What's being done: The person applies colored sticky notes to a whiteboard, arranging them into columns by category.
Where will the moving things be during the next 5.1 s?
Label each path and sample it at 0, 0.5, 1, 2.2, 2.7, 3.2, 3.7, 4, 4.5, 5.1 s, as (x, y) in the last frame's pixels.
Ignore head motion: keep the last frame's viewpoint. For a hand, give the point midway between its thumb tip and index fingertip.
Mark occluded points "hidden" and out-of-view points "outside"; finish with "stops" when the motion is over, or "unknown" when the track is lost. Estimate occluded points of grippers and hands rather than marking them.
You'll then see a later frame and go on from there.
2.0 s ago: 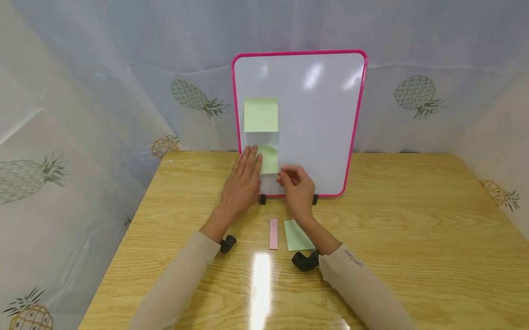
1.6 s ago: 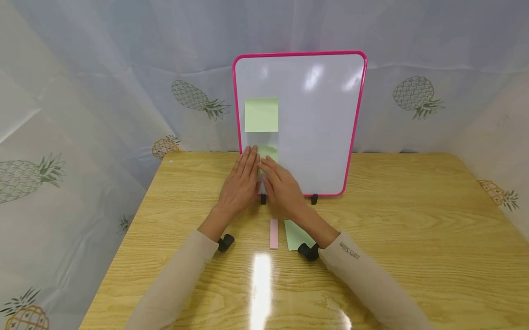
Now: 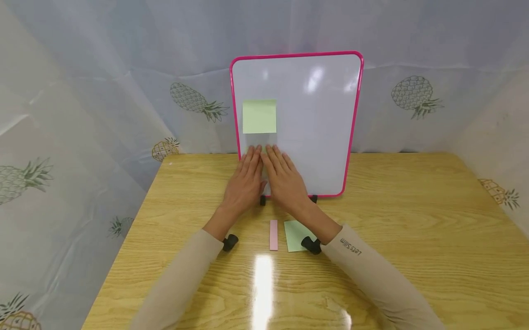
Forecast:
left hand: (263, 168) (259, 168) (252, 168) (258, 169) (253, 168) (244, 152) (261, 121) (260, 120) (256, 122) (252, 124)
right hand: (267, 164) (269, 163) (273, 164) (270, 164) (275, 160) (284, 139) (262, 118) (262, 116) (270, 116) (273, 118)

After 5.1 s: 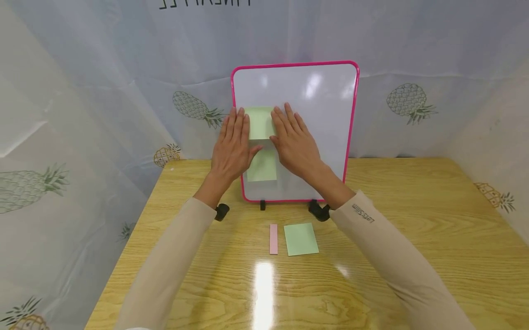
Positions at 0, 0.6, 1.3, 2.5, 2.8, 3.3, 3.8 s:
left hand: (253, 130) (251, 149) (264, 219) (269, 241) (268, 243) (268, 251) (270, 255)
right hand: (273, 123) (296, 146) (300, 223) (273, 248) (273, 248) (274, 240) (275, 243)

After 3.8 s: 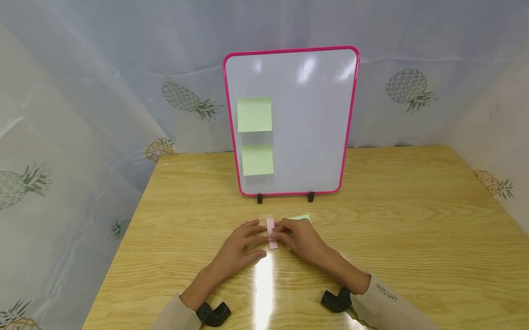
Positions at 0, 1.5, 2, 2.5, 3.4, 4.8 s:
narrow pink sticky note: (270, 229) (275, 223) (278, 218) (285, 208) (309, 163) (314, 113)
left hand: (267, 251) (272, 251) (273, 252) (273, 252) (274, 232) (290, 137)
right hand: (272, 239) (282, 223) (286, 215) (293, 205) (316, 170) (320, 118)

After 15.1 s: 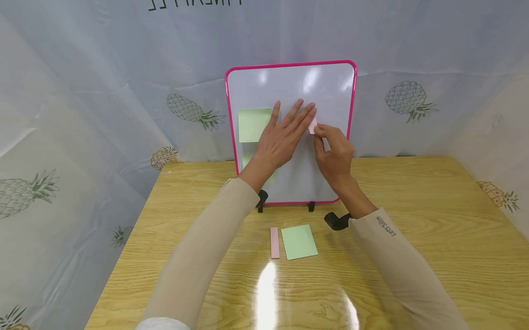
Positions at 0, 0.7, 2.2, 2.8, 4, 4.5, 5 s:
left hand: (304, 124) (304, 122) (303, 120) (300, 123) (300, 126) (299, 131) (293, 153)
right hand: (316, 129) (312, 132) (314, 133) (316, 114) (316, 115) (325, 117) (332, 143)

